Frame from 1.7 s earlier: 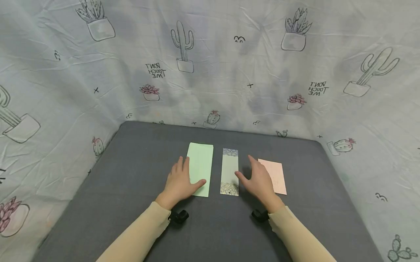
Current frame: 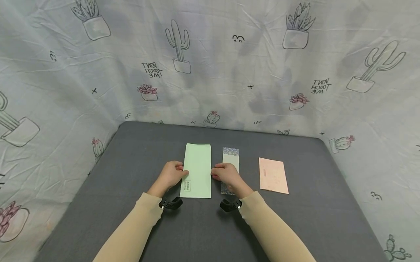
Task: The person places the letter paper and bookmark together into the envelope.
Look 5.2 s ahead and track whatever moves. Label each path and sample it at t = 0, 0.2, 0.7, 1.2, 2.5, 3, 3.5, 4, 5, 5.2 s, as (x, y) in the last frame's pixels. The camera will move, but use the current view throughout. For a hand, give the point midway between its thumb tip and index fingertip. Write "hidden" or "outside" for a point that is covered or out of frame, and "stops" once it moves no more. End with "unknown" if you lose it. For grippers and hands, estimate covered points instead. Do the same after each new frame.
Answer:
light green envelope: (196, 170) (197, 170) (196, 168) (199, 170) (195, 161) (194, 162) (195, 164) stops
left hand: (183, 169) (183, 167) (182, 162) (185, 160) (197, 162) (198, 163) (199, 166) stops
right hand: (211, 169) (211, 169) (210, 167) (221, 164) (221, 165) (221, 168) (225, 161) (221, 164) (240, 164) (253, 165)

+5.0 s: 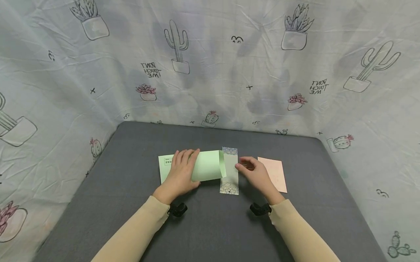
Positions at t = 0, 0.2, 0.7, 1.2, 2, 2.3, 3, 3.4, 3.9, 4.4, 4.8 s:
pink folded letter paper: (274, 174) (274, 174) (274, 174) (269, 175) (271, 171) (269, 172) (269, 162) (266, 161) (258, 160) (248, 168) (245, 173)
right hand: (237, 164) (250, 165) (271, 172) (278, 179) (278, 179) (278, 177) (280, 169) (281, 164) (273, 162) (263, 167) (260, 169)

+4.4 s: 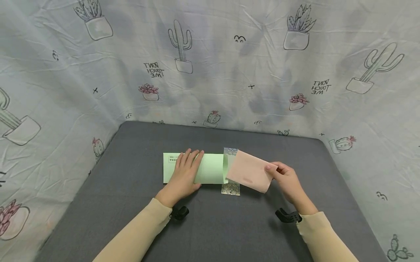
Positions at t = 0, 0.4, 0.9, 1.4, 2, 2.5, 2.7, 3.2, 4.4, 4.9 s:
pink folded letter paper: (251, 172) (248, 176) (248, 177) (246, 177) (244, 179) (244, 180) (243, 177) (242, 176) (236, 175) (234, 175)
right hand: (265, 169) (262, 172) (261, 172) (257, 170) (254, 172) (250, 172) (253, 172) (254, 175) (241, 176) (237, 177)

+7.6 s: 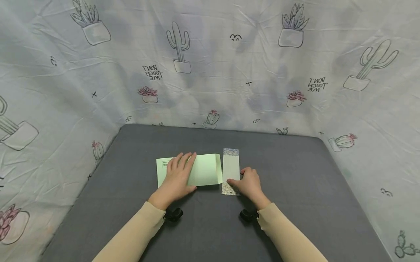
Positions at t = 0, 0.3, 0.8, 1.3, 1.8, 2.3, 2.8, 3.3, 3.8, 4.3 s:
bookmark with patterned ends: (231, 171) (231, 171) (231, 171) (228, 169) (228, 169) (229, 170) (236, 166) (243, 164) (251, 167) (261, 169)
right hand: (233, 178) (233, 178) (232, 182) (229, 183) (231, 183) (233, 181) (244, 175) (256, 172) (270, 172) (282, 171)

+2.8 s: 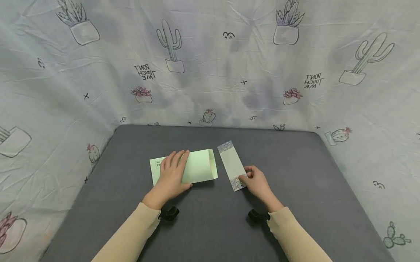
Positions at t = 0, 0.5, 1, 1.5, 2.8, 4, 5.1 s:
light green envelope: (183, 170) (184, 169) (186, 173) (191, 171) (195, 174) stops
bookmark with patterned ends: (232, 166) (239, 163) (247, 166) (258, 168) (249, 179) (238, 180) (235, 180)
right hand: (240, 174) (251, 172) (266, 171) (278, 170) (266, 175) (249, 177) (244, 176)

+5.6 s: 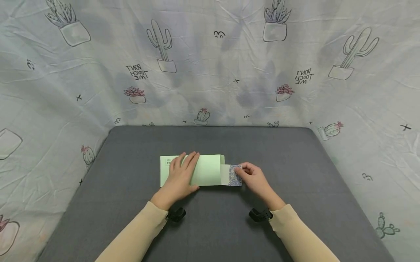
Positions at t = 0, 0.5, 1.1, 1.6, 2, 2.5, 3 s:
right hand: (234, 171) (236, 171) (227, 172) (225, 174) (223, 175) (221, 175) (227, 167)

